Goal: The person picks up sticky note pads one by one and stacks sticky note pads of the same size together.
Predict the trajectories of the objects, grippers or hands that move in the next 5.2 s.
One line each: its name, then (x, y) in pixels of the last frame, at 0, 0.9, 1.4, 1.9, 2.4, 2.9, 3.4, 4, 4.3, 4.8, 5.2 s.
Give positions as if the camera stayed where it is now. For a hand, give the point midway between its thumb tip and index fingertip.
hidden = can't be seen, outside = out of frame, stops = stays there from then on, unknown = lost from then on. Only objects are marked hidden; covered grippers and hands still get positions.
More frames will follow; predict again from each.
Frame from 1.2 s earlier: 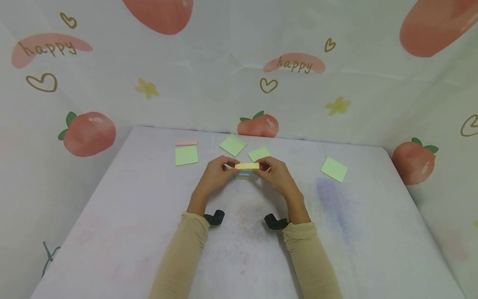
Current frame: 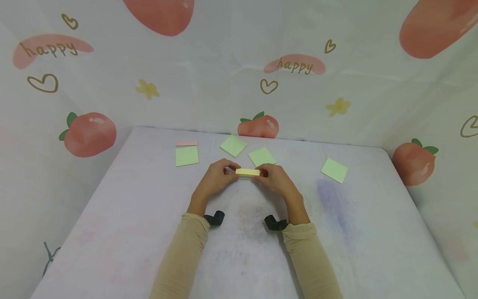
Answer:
narrow pink sticky note pad: (187, 144) (187, 144) (187, 144) (188, 144) (189, 144) (190, 144) (191, 144) (191, 144) (200, 139) (217, 143) (230, 147)
left hand: (237, 173) (237, 171) (223, 150) (205, 139) (193, 139) (188, 142) (185, 144) (186, 143) (196, 139) (216, 142) (228, 146)

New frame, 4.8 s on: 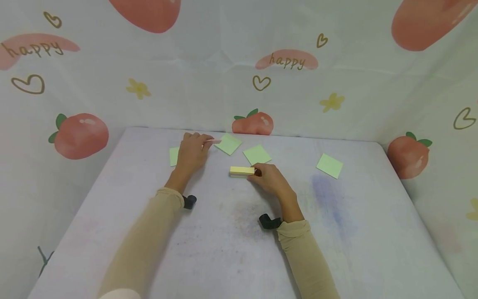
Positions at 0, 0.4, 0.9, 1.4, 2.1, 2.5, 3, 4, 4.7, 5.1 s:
narrow pink sticky note pad: (211, 142) (224, 146) (231, 150) (234, 155) (238, 159) (238, 159) (240, 161) (241, 158) (241, 157) (242, 162)
left hand: (209, 141) (221, 145) (228, 149) (231, 154) (237, 160) (235, 159) (238, 161) (232, 160) stops
right hand: (247, 178) (247, 178) (248, 179) (248, 178) (246, 177) (250, 167) stops

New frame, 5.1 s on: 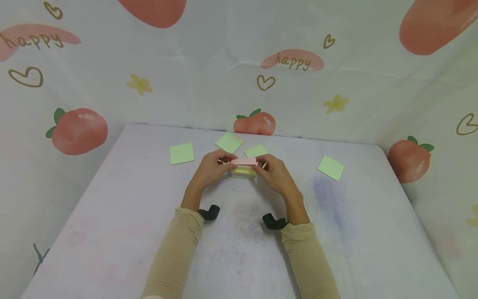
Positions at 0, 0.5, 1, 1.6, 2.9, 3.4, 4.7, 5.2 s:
left hand: (234, 162) (235, 168) (235, 169) (234, 170) (234, 170) (236, 167) (245, 155) (246, 158)
right hand: (252, 166) (252, 170) (252, 172) (249, 174) (254, 168) (261, 160) (261, 153) (260, 154)

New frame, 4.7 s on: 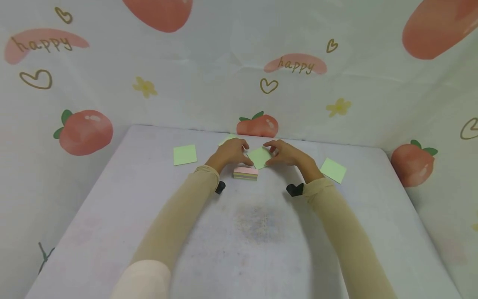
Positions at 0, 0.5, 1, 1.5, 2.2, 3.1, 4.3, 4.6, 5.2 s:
square green sticky note pad: (259, 158) (259, 157) (259, 158) (260, 156) (256, 145) (249, 147) stops
left hand: (248, 157) (249, 160) (248, 159) (248, 159) (246, 149) (239, 151) stops
right hand: (263, 155) (263, 156) (263, 157) (263, 148) (261, 138) (254, 148) (258, 152) stops

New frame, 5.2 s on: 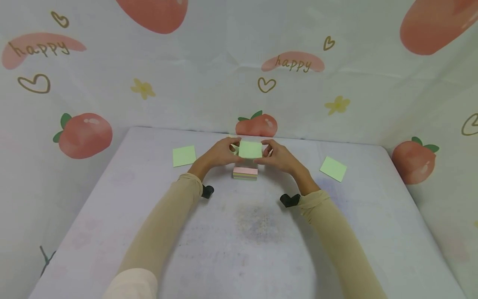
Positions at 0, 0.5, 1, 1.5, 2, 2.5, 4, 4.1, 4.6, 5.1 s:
left hand: (241, 150) (240, 155) (240, 157) (240, 155) (228, 146) (221, 147) (223, 148) (224, 147) (229, 144) (234, 144)
right hand: (256, 152) (257, 155) (258, 158) (258, 158) (253, 147) (239, 147) (236, 142) (236, 142) (241, 138) (249, 137)

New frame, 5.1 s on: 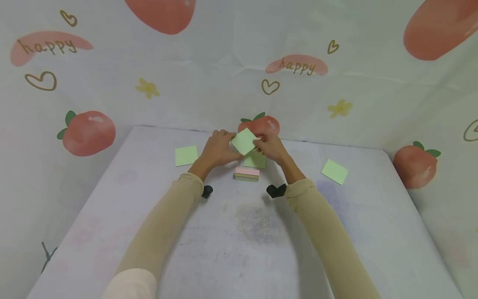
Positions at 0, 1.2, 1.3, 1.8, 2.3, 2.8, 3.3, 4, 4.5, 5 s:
square green sticky note pad: (245, 141) (249, 143) (249, 143) (249, 143) (249, 143) (250, 145) (251, 147) (253, 155) stops
left hand: (237, 145) (241, 144) (242, 144) (242, 144) (241, 147) (243, 147) (242, 150) (242, 157) stops
right hand: (251, 138) (249, 144) (249, 148) (249, 148) (253, 152) (253, 149) (252, 150) (256, 157) (258, 158) (261, 159)

